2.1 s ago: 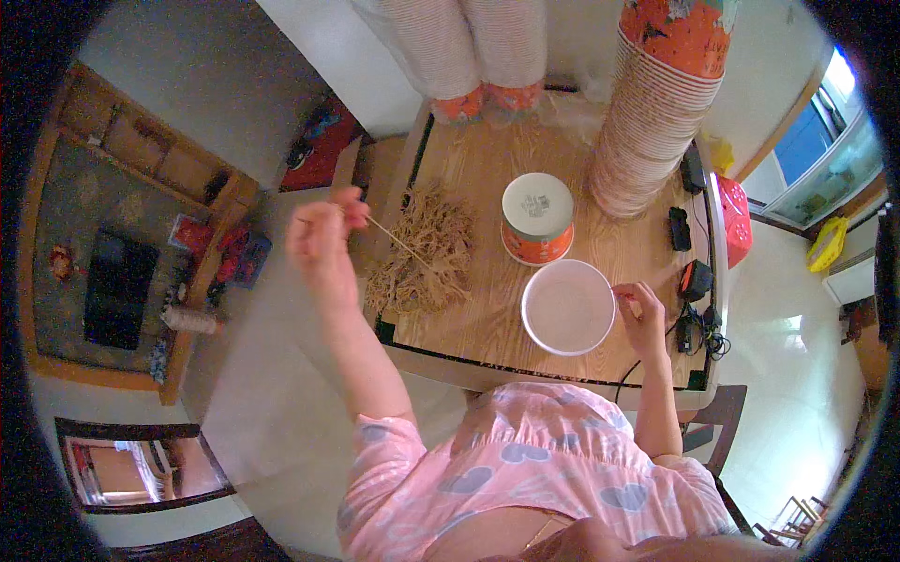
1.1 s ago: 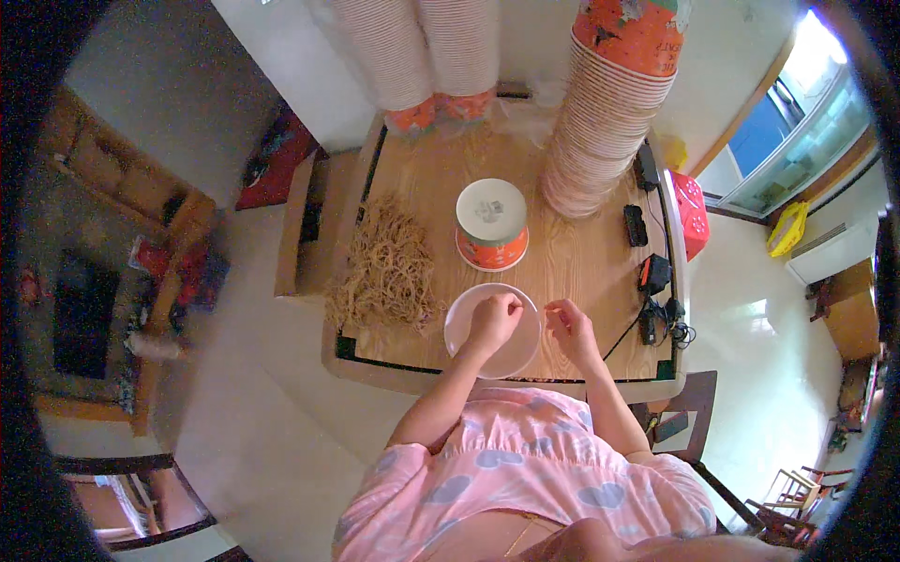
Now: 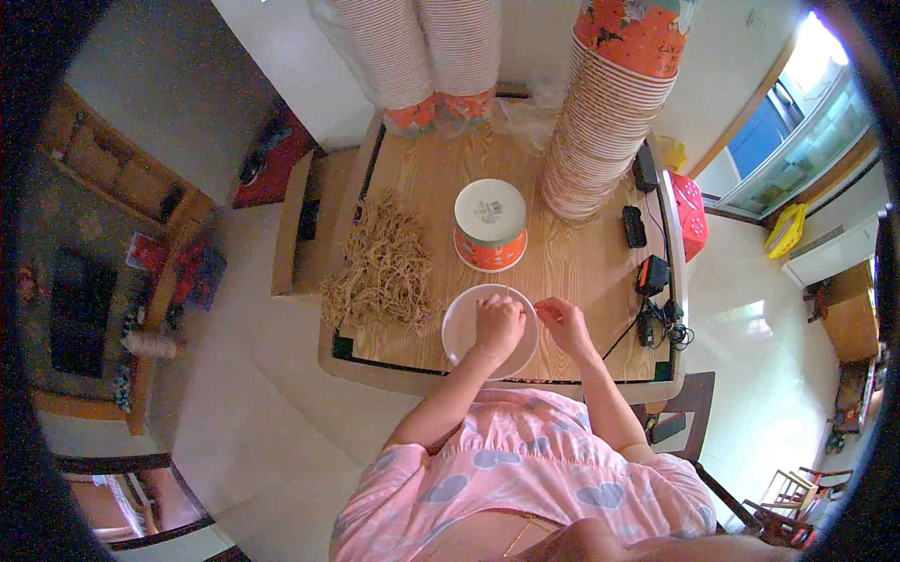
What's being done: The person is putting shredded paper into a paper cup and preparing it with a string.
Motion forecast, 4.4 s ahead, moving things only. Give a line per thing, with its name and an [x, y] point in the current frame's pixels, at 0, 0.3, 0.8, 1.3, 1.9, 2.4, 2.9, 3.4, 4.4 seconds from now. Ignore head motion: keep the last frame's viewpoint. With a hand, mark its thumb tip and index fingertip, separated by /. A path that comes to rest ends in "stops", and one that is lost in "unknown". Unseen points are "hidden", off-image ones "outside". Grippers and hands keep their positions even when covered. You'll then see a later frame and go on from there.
orange paper cup with white interior: [487, 332] [487, 332] [487, 331] [493, 332] [550, 350] stops
left hand: [521, 314]/[517, 315] [523, 313]/[519, 313] [523, 312]/[520, 311] [515, 306]/[510, 306] [522, 299]/[518, 297] [529, 307]/[526, 304] [528, 305]/[527, 304] [523, 313]/[513, 311] [516, 292]/[521, 297]
right hand: [542, 312]/[538, 307] [537, 311]/[533, 305] [545, 307]/[542, 303] [545, 306]/[542, 305] [534, 296]/[539, 293] [537, 286]/[542, 289] [538, 287]/[539, 287] [538, 286]/[546, 291] [531, 297]/[532, 295]

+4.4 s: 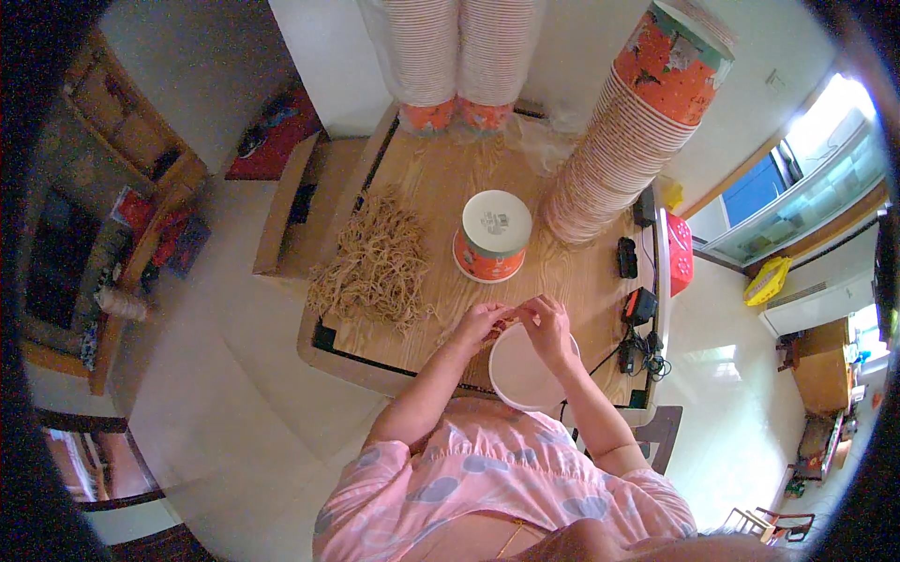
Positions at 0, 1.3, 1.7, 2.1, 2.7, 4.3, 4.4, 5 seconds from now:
left hand: [509, 306]/[513, 311] [505, 315]/[506, 316] [488, 321]/[490, 318] [506, 324]/[506, 322] [496, 320]/[496, 309] [491, 312]/[490, 312] [491, 311]/[490, 311] [497, 305]/[493, 303]
right hand: [524, 312]/[526, 310] [517, 317]/[518, 309] [517, 320]/[517, 309] [515, 319]/[516, 312] [509, 321]/[511, 315] [505, 317]/[511, 315] [506, 317]/[511, 315] [508, 304]/[509, 306]

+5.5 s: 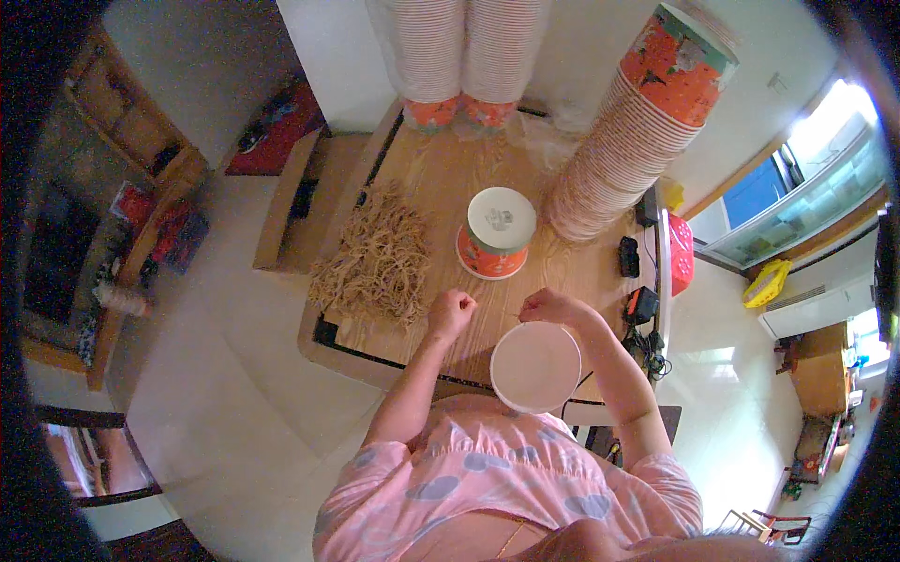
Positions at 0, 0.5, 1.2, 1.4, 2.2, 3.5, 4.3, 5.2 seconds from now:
orange paper cup with white interior: [536, 367] [526, 372] [537, 379] [537, 378] [539, 378] [535, 376] [529, 342] [530, 343]
piece of brown twine: [499, 312] [515, 317] [527, 329] [524, 326] [531, 327] [530, 331] [523, 336] [504, 331]
left hand: [473, 304]/[470, 303] [513, 318]/[511, 314] [514, 326]/[517, 322] [512, 323]/[513, 321] [522, 324]/[518, 323] [512, 321]/[508, 320] [475, 316]/[474, 312] [499, 332]/[494, 330]
right hand: [520, 319]/[522, 321] [521, 322]/[520, 328] [532, 337]/[532, 340] [533, 333]/[533, 337] [541, 338]/[542, 339] [548, 342]/[541, 331] [571, 349]/[576, 338] [508, 336]/[511, 337]

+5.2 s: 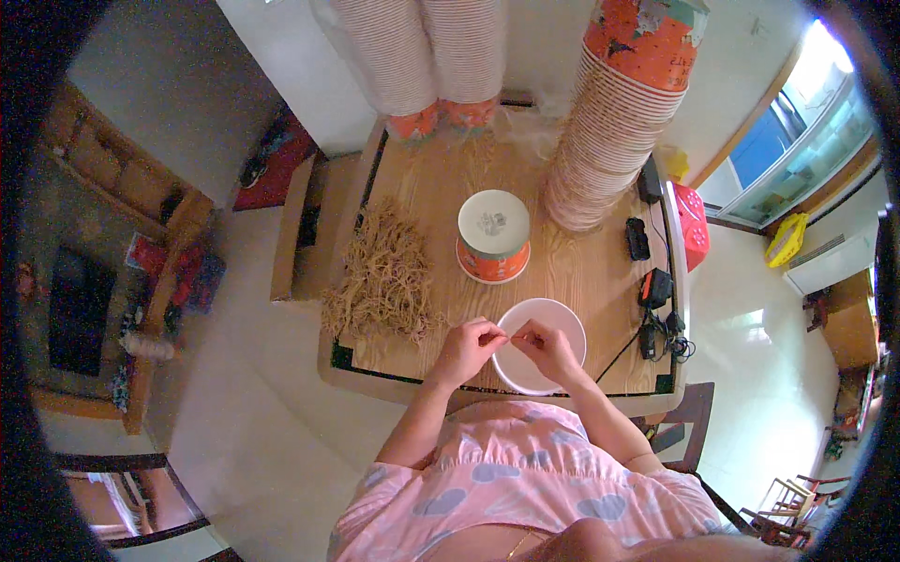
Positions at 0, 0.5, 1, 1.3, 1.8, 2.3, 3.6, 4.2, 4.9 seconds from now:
piece of brown twine: [510, 337] [515, 324] [510, 320] [510, 320] [509, 318] [516, 326] [517, 332] [519, 328] [515, 324]
left hand: [505, 339]/[500, 337] [492, 314]/[493, 309] [493, 317]/[500, 309] [494, 318]/[503, 309] [496, 322]/[502, 315] [489, 326]/[494, 316] [511, 333]/[507, 331] [515, 329]/[509, 332] [498, 323]/[502, 315]
right hand: [515, 342]/[518, 342] [523, 330]/[527, 330] [517, 326]/[520, 325] [518, 324]/[523, 323] [515, 322]/[520, 319] [523, 328]/[526, 324] [523, 336]/[525, 332] [526, 333]/[527, 332] [519, 328]/[526, 327]

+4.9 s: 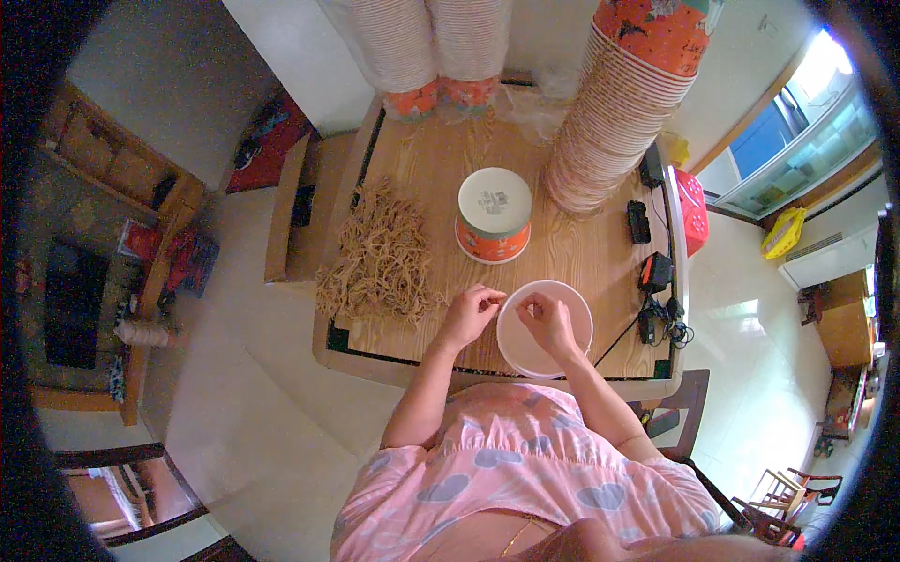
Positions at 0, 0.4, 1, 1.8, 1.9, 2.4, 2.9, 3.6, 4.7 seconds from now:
orange paper cup with white interior: [544, 329] [544, 330] [546, 329] [576, 314] [579, 310] [565, 285] [559, 323] [523, 353] [525, 345]
piece of brown twine: [515, 306] [511, 304] [509, 301] [525, 328] [529, 327] [540, 336] [508, 349] [513, 307] [517, 298]
left hand: [497, 305]/[501, 296] [498, 306]/[504, 297] [500, 305]/[502, 300] [506, 319]/[515, 320] [509, 319]/[520, 320] [532, 337]/[533, 338] [512, 317]/[511, 318] [506, 301]/[503, 297] [504, 300]/[508, 296]
right hand: [519, 310]/[526, 309] [516, 308]/[522, 304] [514, 305]/[519, 302] [509, 374]/[506, 360] [509, 369]/[510, 360] [544, 364]/[545, 355] [532, 384]/[526, 369] [520, 304]/[520, 301] [518, 282]/[519, 284]

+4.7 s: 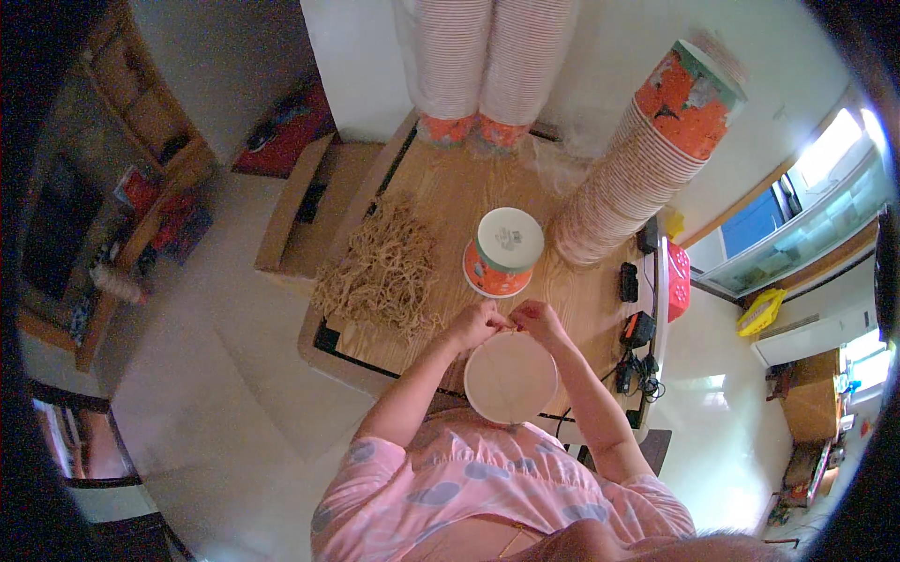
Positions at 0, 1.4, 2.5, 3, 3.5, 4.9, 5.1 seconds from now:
piece of brown twine: [510, 332] [510, 343] [502, 359] stops

